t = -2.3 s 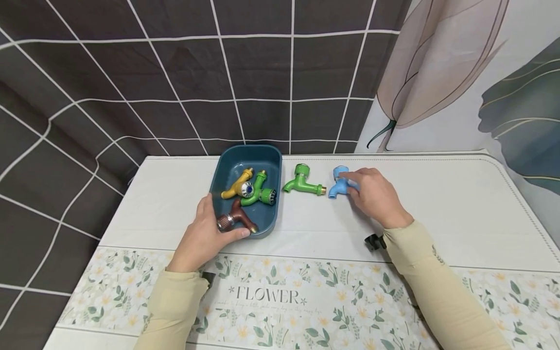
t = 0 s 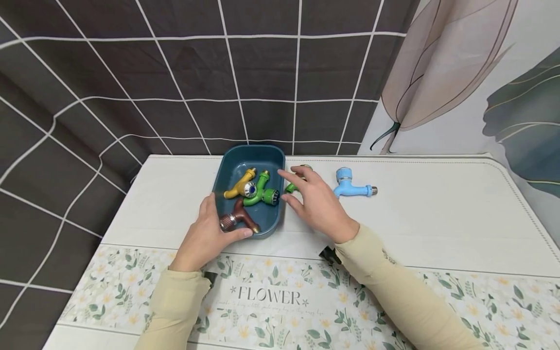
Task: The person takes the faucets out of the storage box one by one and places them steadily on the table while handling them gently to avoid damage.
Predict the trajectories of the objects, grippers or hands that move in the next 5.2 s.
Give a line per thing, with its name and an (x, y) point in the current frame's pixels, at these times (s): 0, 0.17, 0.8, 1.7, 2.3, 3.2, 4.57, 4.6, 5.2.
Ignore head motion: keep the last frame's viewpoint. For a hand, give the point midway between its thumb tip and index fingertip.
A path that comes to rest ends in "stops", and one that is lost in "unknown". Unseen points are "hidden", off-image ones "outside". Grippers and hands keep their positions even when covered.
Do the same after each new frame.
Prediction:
right hand: (284, 185) (280, 185) (267, 186) (253, 189) (246, 192) stops

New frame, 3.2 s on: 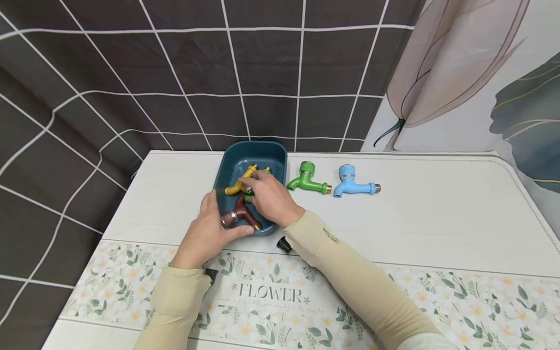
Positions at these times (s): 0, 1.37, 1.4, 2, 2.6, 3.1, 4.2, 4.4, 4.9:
yellow faucet: (242, 182) (243, 182) (244, 182) (244, 182) (242, 181) (241, 181) (245, 174) (247, 173) (258, 172)
right hand: (246, 189) (247, 188) (248, 188) (247, 188) (245, 188) (245, 188) (250, 185) (252, 185) (264, 185)

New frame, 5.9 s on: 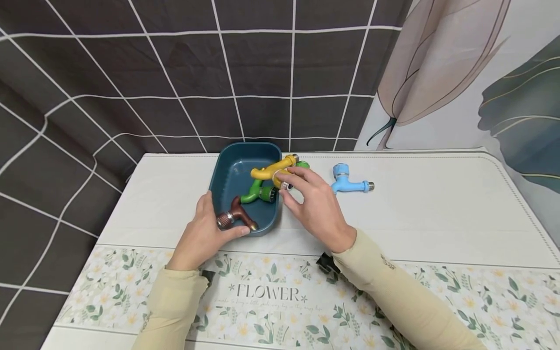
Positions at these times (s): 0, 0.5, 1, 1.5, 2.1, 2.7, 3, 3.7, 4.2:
yellow faucet: (276, 171) (289, 175) (300, 182) (303, 189) (298, 200) (296, 203) stops
right hand: (283, 184) (296, 186) (303, 195) (306, 201) (301, 210) (297, 215) (295, 218) (296, 223) (296, 223)

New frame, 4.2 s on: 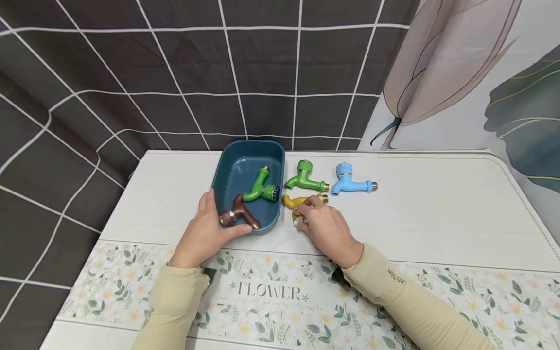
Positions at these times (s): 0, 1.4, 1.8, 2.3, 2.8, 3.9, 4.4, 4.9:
yellow faucet: (298, 204) (314, 199) stops
right hand: (298, 222) (298, 208) (297, 200) (290, 196) (285, 193) (269, 190) (266, 195) (264, 195)

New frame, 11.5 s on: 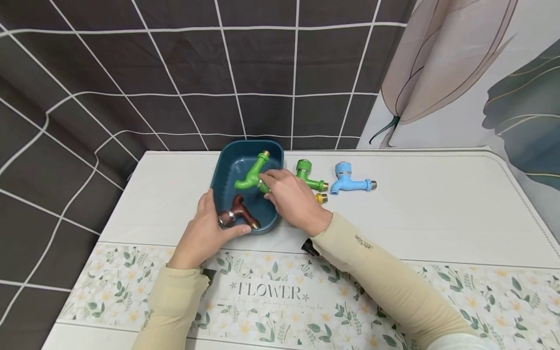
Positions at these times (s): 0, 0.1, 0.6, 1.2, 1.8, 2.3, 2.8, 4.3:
green faucet with dark-topped knob: (254, 176) (255, 176) (260, 177) (268, 178) (277, 181) (284, 185) (294, 187) (323, 195)
right hand: (265, 185) (266, 186) (271, 188) (280, 190) (287, 195) (293, 199) (303, 201) (333, 212)

